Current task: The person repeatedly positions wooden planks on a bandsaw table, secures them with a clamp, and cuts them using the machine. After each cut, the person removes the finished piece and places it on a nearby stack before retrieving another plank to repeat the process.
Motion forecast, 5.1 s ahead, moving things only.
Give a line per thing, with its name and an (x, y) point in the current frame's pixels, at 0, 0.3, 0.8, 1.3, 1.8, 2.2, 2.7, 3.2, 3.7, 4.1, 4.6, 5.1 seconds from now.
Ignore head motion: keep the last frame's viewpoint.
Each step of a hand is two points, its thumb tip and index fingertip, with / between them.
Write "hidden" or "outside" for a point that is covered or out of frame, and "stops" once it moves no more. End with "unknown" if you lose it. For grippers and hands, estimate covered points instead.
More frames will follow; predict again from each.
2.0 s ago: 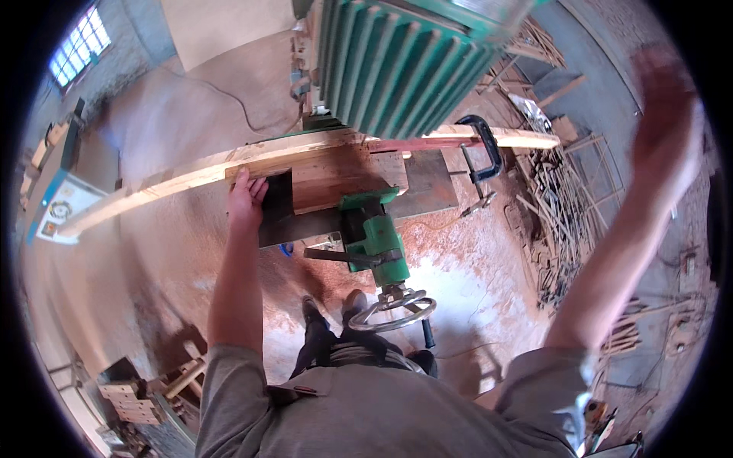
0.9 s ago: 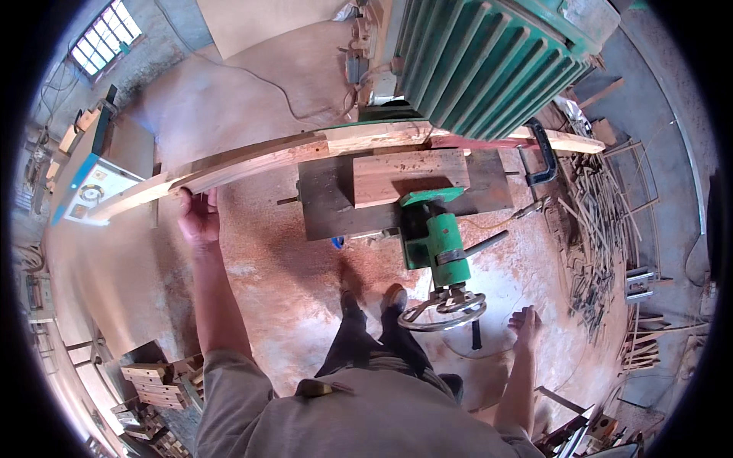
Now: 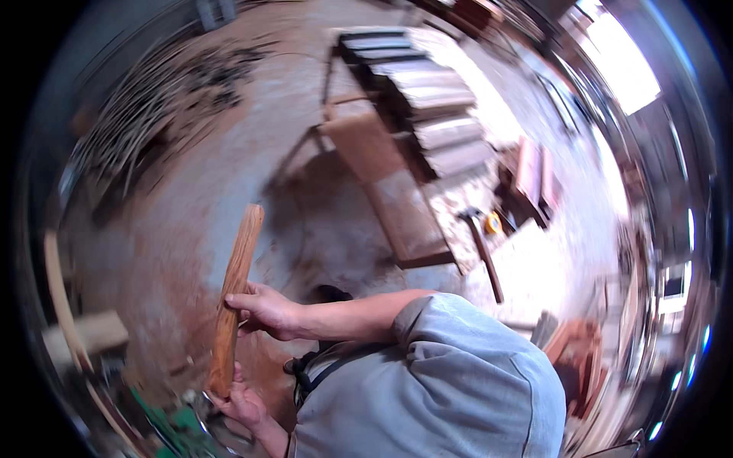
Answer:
brown wooden plank: (235, 300) (373, 192) (452, 152) (471, 153) hidden hidden hidden hidden hidden hidden hidden hidden
metal air blow gun: (118, 371) (118, 371) (118, 371) (118, 371) (118, 371) (118, 371) (111, 357) (99, 399) (105, 354) (111, 336) (103, 326) (123, 379)
left hand: (233, 383)/(211, 371) (294, 282)/(286, 269) (244, 346)/(240, 340) (291, 401)/(292, 402) (399, 413)/(402, 413) (408, 395)/(411, 396) (384, 390)/(386, 389) (376, 391)/(376, 389) (387, 377)/(391, 371) (388, 387)/(389, 381) (407, 426)/(406, 417) outside
right hand: (229, 299)/(225, 297) (371, 188)/(368, 192) (454, 143)/(453, 150) (464, 144)/(467, 140) (235, 246)/(236, 246) (124, 345)/(120, 329) (113, 354)/(114, 354) (103, 412)/(107, 407) (104, 368)/(106, 366) (112, 352)/(111, 354) (108, 363)/(107, 359) (186, 456)/(189, 454)

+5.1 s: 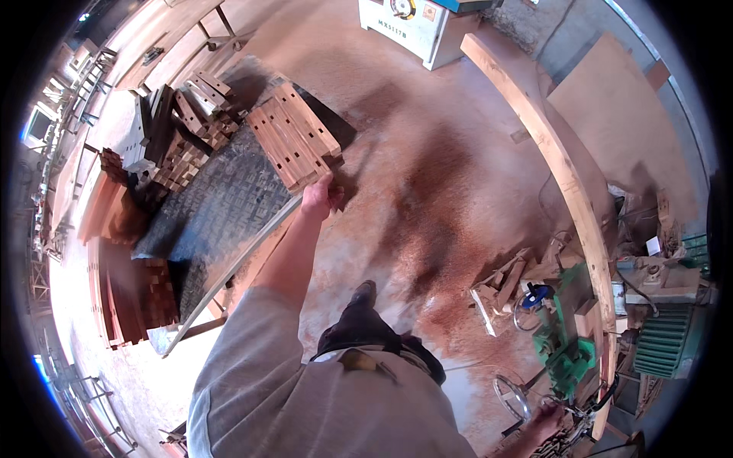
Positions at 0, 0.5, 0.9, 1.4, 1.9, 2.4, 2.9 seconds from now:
brown wooden plank with mortise holes: (301, 135) (395, 184) (552, 304) (573, 303) (594, 281) (595, 292) (595, 295)
left hand: (328, 177)/(333, 180) (398, 257)/(404, 254) (497, 261)/(500, 251) (557, 232)/(560, 231) (575, 225)/(575, 228) (578, 243)/(574, 242) (581, 255)/(574, 248)
right hand: (563, 405)/(560, 403) (468, 308)/(478, 288) (510, 332)/(524, 315) (583, 383)/(593, 378) (557, 421)/(558, 420) (553, 422)/(551, 420) (558, 421)/(553, 415)

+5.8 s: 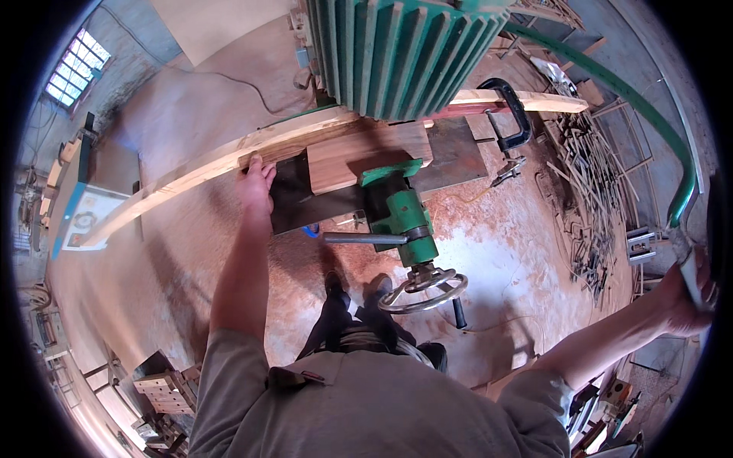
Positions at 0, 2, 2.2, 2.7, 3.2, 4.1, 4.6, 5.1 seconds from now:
brown wooden plank with mortise holes: (305, 140) (314, 138) (315, 143) (246, 157) (206, 202) (276, 149) (300, 146) (311, 141)
dark metal clamp lever: (355, 238) (351, 233) (455, 220) stops
left hand: (257, 155)/(253, 157) (266, 153)/(269, 153) (266, 157)/(271, 158) (195, 181)/(202, 178) (203, 223)/(191, 197) (205, 172)/(208, 169) (231, 166)/(233, 164) (249, 158)/(253, 160)

